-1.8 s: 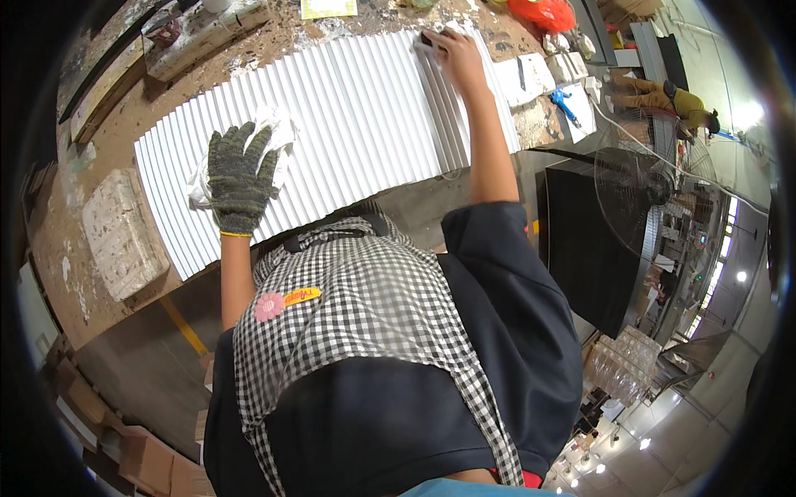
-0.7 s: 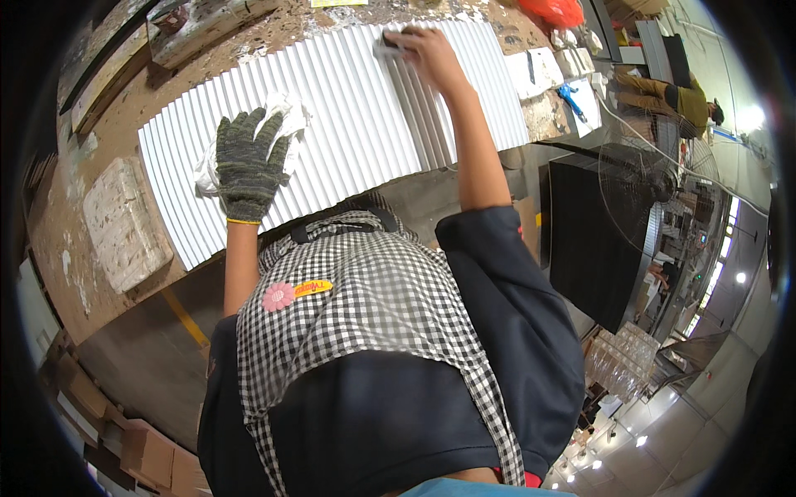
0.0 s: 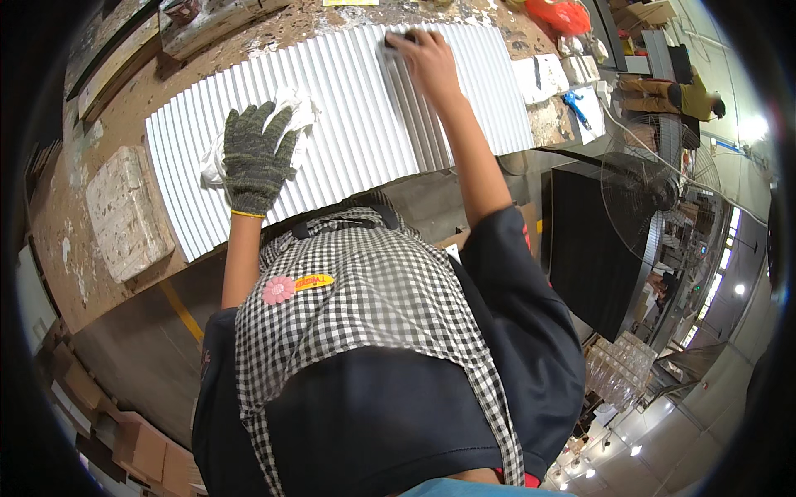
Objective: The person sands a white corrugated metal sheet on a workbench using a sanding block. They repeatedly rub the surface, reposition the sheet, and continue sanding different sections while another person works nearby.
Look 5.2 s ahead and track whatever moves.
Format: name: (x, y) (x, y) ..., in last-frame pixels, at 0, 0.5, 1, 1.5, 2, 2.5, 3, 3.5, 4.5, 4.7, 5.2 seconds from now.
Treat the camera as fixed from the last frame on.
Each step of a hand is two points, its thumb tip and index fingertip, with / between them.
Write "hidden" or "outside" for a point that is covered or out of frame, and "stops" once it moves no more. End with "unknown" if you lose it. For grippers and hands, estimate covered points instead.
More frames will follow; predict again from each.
small dark sanding block: (396, 40) (421, 128) (414, 54) (406, 94) (394, 60) (392, 83) (388, 96) (376, 61) (373, 58) (410, 170) (417, 189)
right hand: (408, 51)/(389, 35) (437, 138)/(414, 124) (421, 70)/(401, 53) (414, 109)/(394, 94) (403, 73)/(387, 59) (402, 102)/(385, 85) (405, 111)/(379, 94) (389, 70)/(370, 53) (387, 65)/(364, 50) (429, 177)/(406, 160) (438, 194)/(414, 176)

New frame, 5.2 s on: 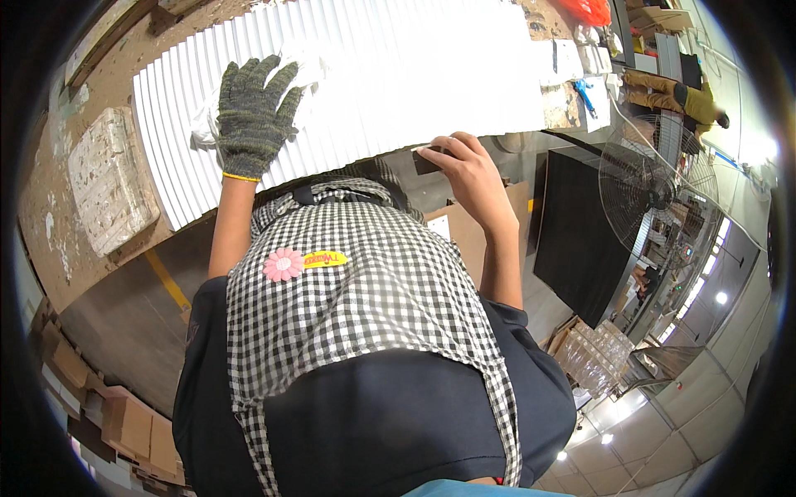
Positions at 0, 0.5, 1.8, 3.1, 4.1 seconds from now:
small dark sanding block: (425, 160) (407, 155) outside outside outside
white cloth rag: (271, 88) (271, 88) (271, 90) (192, 81) (191, 82)
left hand: (292, 93)/(290, 65) (296, 92)/(292, 65) (296, 92)/(291, 64) (193, 76)/(178, 64) (191, 78)/(176, 65)
right hand: (447, 167)/(424, 146) (434, 168)/(407, 146) outside outside outside

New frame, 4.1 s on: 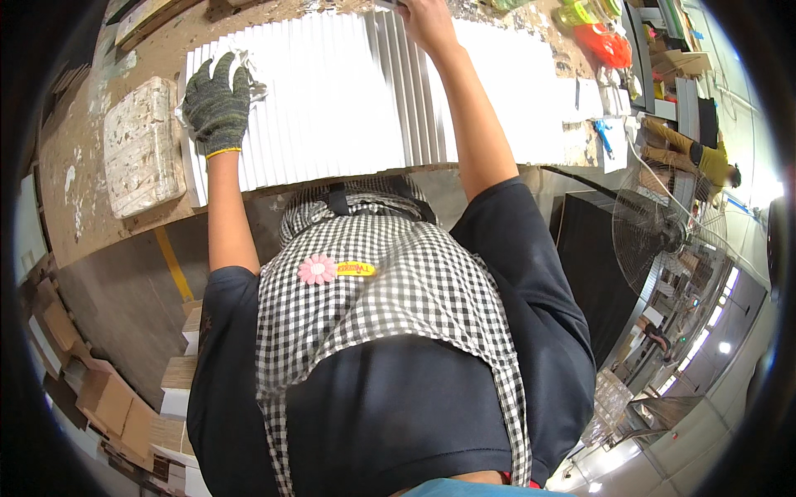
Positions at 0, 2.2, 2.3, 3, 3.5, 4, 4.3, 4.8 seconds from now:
small dark sanding block: (392, 5) (385, 48) (397, 104) (409, 178) (419, 177) (367, 61) (357, 18) (387, 144)
right hand: (404, 8)/outside (399, 57)/(378, 43) (415, 118)/(388, 102) (425, 188)/(402, 173) (440, 190)/(417, 174) (385, 74)/(358, 60) (377, 25)/(356, 11) (411, 152)/(378, 137)

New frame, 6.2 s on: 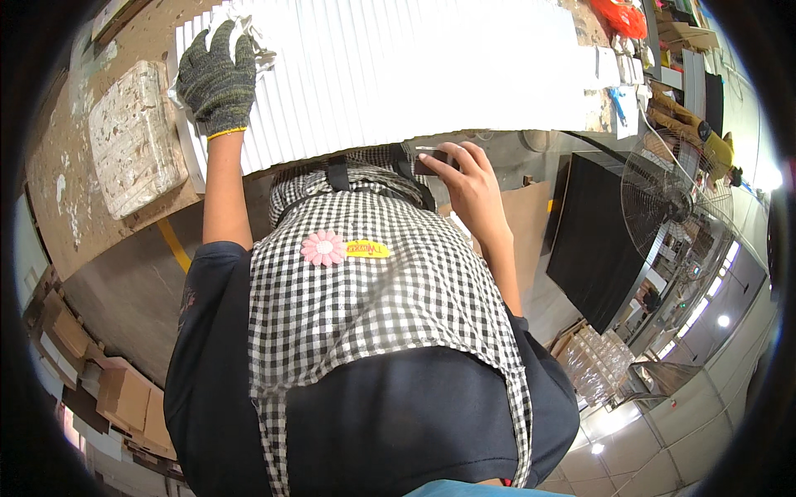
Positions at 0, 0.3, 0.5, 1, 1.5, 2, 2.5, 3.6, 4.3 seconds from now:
small dark sanding block: (429, 162) (397, 137) (410, 162) outside (382, 108) outside (364, 123) outside outside
white cloth rag: (240, 46) (243, 38) (242, 38) (241, 39) (240, 43) (238, 41) (234, 50) (221, 63) (235, 40)
left hand: (245, 39)/(227, 23) (249, 35)/(230, 18) (247, 38)/(229, 21) (252, 34)/(233, 18) (250, 37)/(230, 22) (249, 34)/(232, 17) (242, 43)/(223, 28) (223, 60)/(209, 46) (241, 42)/(225, 26)
right hand: (442, 169)/(423, 146) (416, 151)/(391, 130) (430, 174)/(401, 154) outside (407, 115)/(371, 108) outside (394, 115)/(355, 110) outside outside

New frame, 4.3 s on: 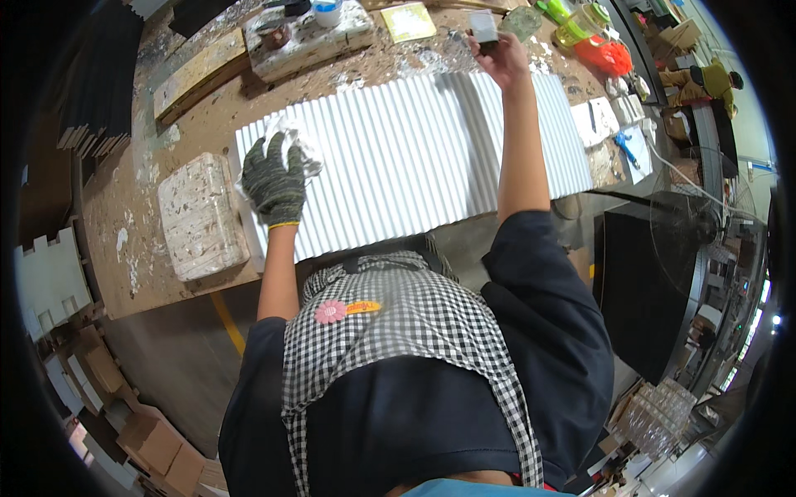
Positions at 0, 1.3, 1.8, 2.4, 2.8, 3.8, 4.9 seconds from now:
small dark sanding block: (486, 35) (373, 170) (364, 177) (355, 163) (381, 191) (374, 158) (351, 86)
white cloth rag: (290, 147) (212, 185) stops
left hand: (295, 148)/(280, 134) (213, 182)/(199, 172) stops
right hand: (497, 35)/(477, 31) (386, 186)/(365, 170) (373, 192)/(354, 176) (369, 175)/(344, 165) (399, 205)/(372, 188) (389, 170)/(366, 155) (363, 99)/(346, 85)

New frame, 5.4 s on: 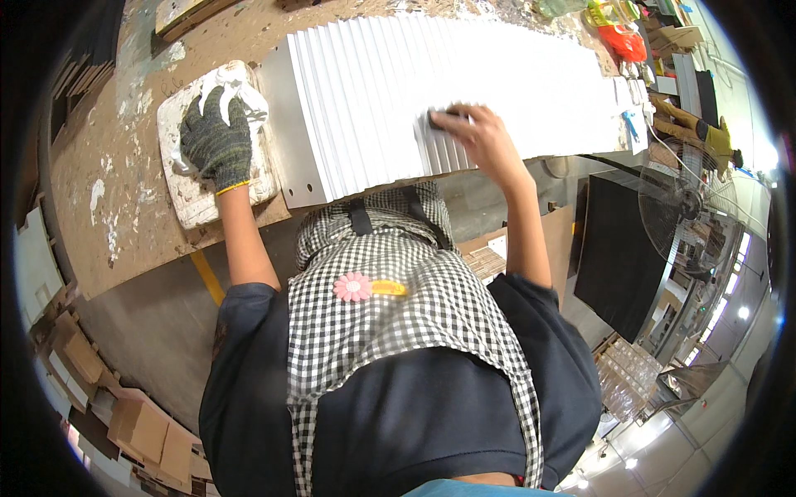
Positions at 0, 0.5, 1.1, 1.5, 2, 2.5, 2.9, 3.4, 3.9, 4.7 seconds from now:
small dark sanding block: (442, 119) (403, 9) (425, 197) (378, 37) (385, 123) (383, 65) (352, 33) (377, 178) (325, 29) (404, 213)
white cloth rag: (229, 101) (232, 96) (232, 99) (231, 97) (232, 98) (232, 96) (231, 97) (231, 98) (233, 93) outside
left hand: (236, 99)/(217, 86) (238, 97)/(220, 84) (236, 100)/(218, 86) (237, 97)/(219, 84) (238, 96)/(220, 84) (237, 95)/(221, 83) (237, 94)/(219, 83) (239, 96)/(221, 82) (241, 92)/(221, 80) outside
right hand: (453, 132)/(433, 115) (413, 24)/(396, 8) (442, 199)/(418, 185) (391, 50)/(370, 34) (407, 132)/(373, 121) (397, 79)/(371, 65) (365, 45)/(343, 35) (408, 182)/(368, 170) (342, 32)/(318, 21) (410, 225)/(417, 205)

